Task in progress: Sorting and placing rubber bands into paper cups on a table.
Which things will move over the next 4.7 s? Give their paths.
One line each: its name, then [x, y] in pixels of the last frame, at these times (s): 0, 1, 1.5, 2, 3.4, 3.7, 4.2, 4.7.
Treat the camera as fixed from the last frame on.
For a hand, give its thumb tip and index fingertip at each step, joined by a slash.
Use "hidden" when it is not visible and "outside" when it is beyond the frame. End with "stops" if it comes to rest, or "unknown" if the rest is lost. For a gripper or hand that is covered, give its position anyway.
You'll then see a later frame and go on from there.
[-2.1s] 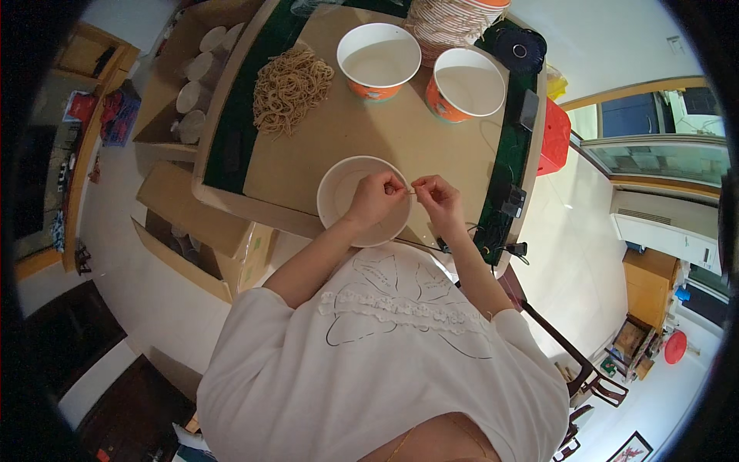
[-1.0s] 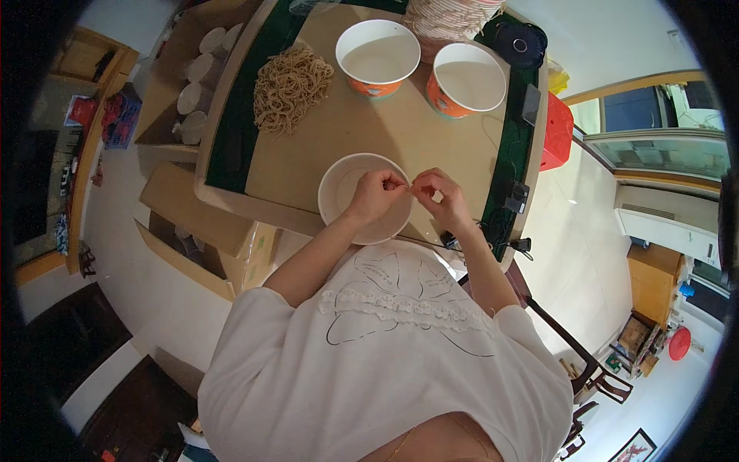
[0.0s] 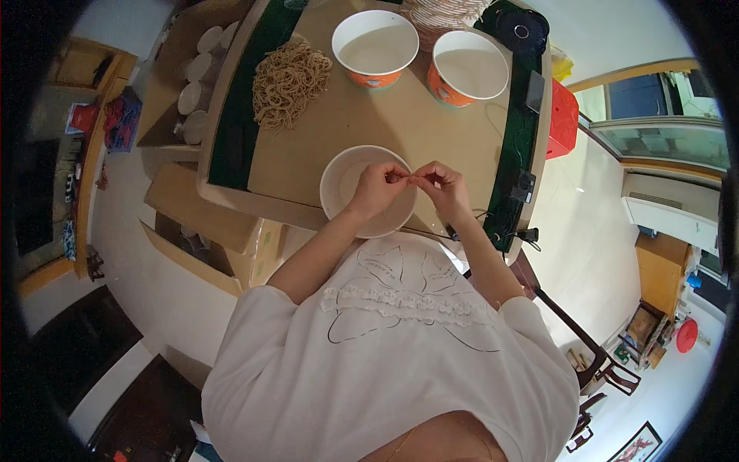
tan piece of string: [412, 177] [405, 175] [408, 173] [400, 174] [403, 174] [401, 171] stops
left hand: [407, 180]/[405, 178] [401, 179]/[399, 176] [400, 184]/[398, 180] [396, 181]/[395, 177] [399, 184]/[398, 177] [389, 171]/[388, 169] [397, 176]/[396, 170] [394, 172]/[393, 172]
right hand: [412, 183]/[414, 179] [412, 183]/[410, 175] [411, 176]/[412, 168] [408, 183]/[404, 175] [407, 179]/[404, 175] [406, 176]/[406, 169] [401, 171]/[402, 165] [402, 178]/[406, 172]

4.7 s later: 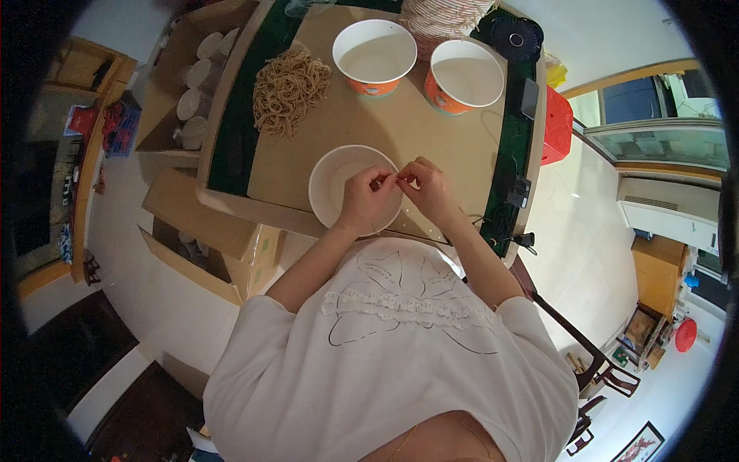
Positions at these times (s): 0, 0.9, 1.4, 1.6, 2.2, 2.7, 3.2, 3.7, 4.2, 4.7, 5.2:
orange paper tub with white inside: [356, 191] [361, 186] [353, 186] [359, 196] [405, 187] [423, 192] stops
tan piece of string: [397, 177] [403, 177] [422, 186] [424, 187] [344, 136] [350, 183] [380, 200] [404, 209] [417, 245] [394, 241] [389, 211]
left hand: [393, 179]/[392, 178] [397, 186]/[393, 187] [417, 192]/[414, 194] [421, 194]/[417, 198] [298, 140]/[308, 150] [324, 168]/[336, 172] [378, 216]/[384, 219] [404, 214]/[409, 214] [402, 228]/[409, 231] [397, 245]/[387, 247] [443, 231]/[440, 214]
right hand: [400, 184]/[404, 178] [407, 178]/[408, 172] [406, 190]/[404, 180] [406, 192]/[404, 181] [408, 144]/[403, 139] [388, 241]/[384, 249] [433, 244]/[425, 238] [417, 249]/[408, 239] [464, 229]/[463, 224] [477, 216]/[477, 211] [467, 217]/[466, 215]

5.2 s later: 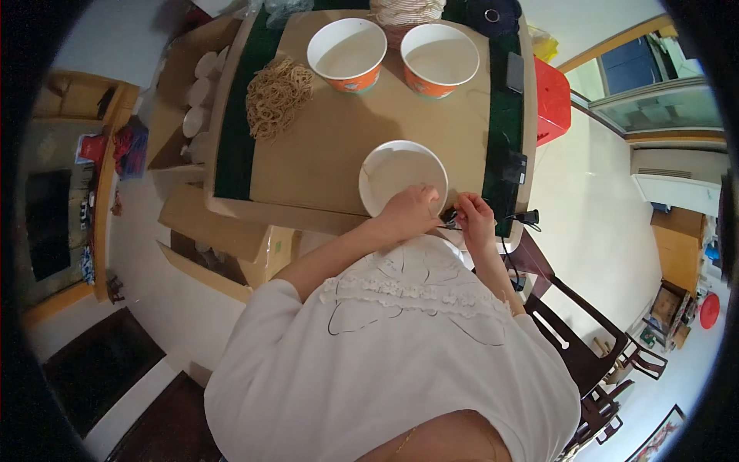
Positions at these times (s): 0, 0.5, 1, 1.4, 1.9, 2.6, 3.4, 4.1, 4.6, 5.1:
orange paper tub with white inside: [403, 182] [403, 182] [396, 165] stops
tan piece of string: [381, 199] [432, 194] [371, 180] [380, 172] [379, 171] [420, 172] [436, 164] [431, 171] [431, 170] [421, 181]
left hand: [435, 213]/[431, 196] [429, 199]/[430, 193] [426, 182]/[430, 171] [427, 193]/[428, 188] [431, 190]/[429, 188] [406, 189]/[409, 183] [434, 174]/[429, 173] [431, 174]/[421, 173] [435, 183]/[429, 180] [423, 170]/[426, 173]
right hand: [461, 198]/[460, 195] [444, 199]/[446, 195] [450, 193]/[448, 191] [448, 198]/[446, 195] [443, 196]/[442, 192] [429, 169]/[428, 164] [437, 167]/[437, 163] [436, 172]/[436, 170] [437, 171]/[436, 169] [433, 176]/[432, 169]

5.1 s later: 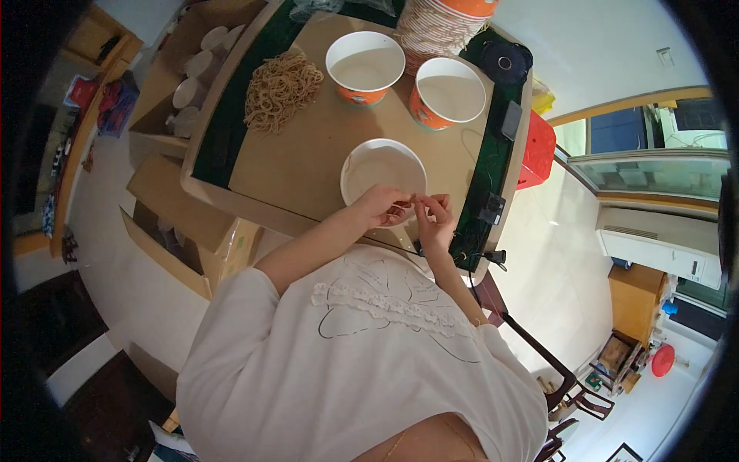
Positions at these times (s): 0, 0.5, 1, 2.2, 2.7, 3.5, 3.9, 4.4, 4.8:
tan piece of string: [404, 206] [411, 199] [411, 199] [408, 200] [408, 197] [409, 197] [414, 197] [404, 190] [415, 198]
left hand: [408, 196]/[410, 199] [407, 200]/[408, 201] [406, 200]/[410, 200] [403, 196]/[404, 197] [403, 195]/[403, 196] [403, 193]/[404, 198] [407, 197]/[404, 201] [394, 175]/[392, 178] [412, 195]/[407, 192]

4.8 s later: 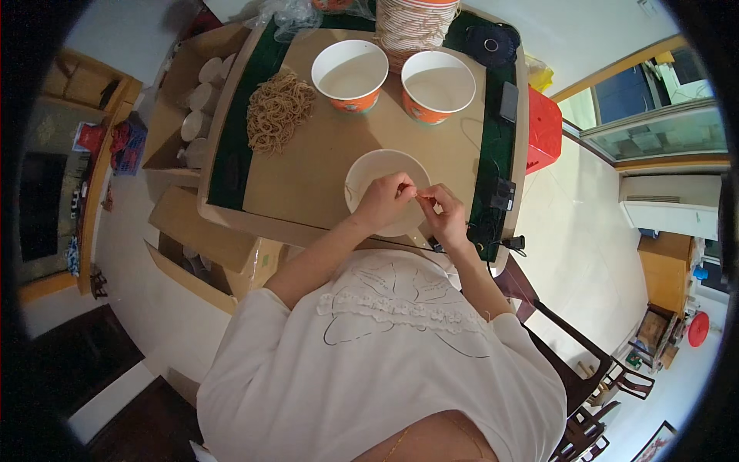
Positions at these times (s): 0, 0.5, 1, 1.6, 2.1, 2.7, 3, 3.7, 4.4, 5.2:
orange paper tub with white inside: [388, 193] [389, 191] [397, 204] [399, 206] [387, 196] [388, 208] [390, 205] outside outside outside
orange paper tub with white inside: [349, 74] [349, 74] [349, 74] [349, 74] [349, 74] [349, 74] [349, 74] [349, 74] [350, 67] [383, 146]
tan piece of string: [418, 194] [421, 192] [419, 204] [416, 201] [400, 170] hidden hidden hidden hidden hidden
left hand: [414, 192]/[410, 190] [408, 194]/[402, 191] [410, 212]/[405, 207] [394, 209]/[396, 213] [370, 171]/[371, 156] [358, 186]/[360, 197] [362, 192]/[368, 195] unknown
right hand: [421, 199]/[422, 195] [425, 198]/[428, 193] [432, 204]/[434, 199] [437, 197]/[440, 195] [437, 180]/[432, 178] [420, 192]/[417, 195] [431, 189]/[421, 195] unknown

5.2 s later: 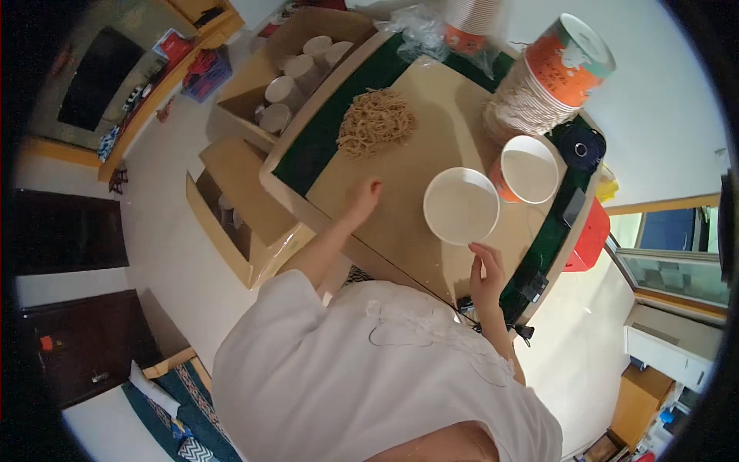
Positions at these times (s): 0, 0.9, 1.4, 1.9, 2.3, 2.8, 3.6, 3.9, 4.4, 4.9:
orange paper tub with white inside: [462, 207] [462, 207] [462, 207] [462, 207] [462, 207] [462, 207] [462, 207] [446, 215] [434, 225] [435, 225]
tan piece of string: hidden [365, 126] [373, 120] [388, 80] [326, 101] [465, 233] [488, 238] [483, 247] [465, 264] [465, 260]
left hand: [382, 186]/[381, 185] [346, 136]/[340, 137] [373, 121]/[369, 122] [343, 43]/[349, 50] [272, 10]/outside [462, 220]/[461, 216] [464, 238]/[461, 233] [414, 246]/[419, 244] [454, 239]/[456, 232] [460, 242]/[462, 237]
right hand: [478, 258]/[473, 248] [489, 282]/[485, 274] [481, 278]/[476, 270] [515, 272]/[517, 264] [552, 271]/[562, 266] [543, 260]/[559, 256] [505, 243]/[505, 245] [505, 249]/[504, 250] [478, 242]/[477, 243] [472, 242]/[471, 243]

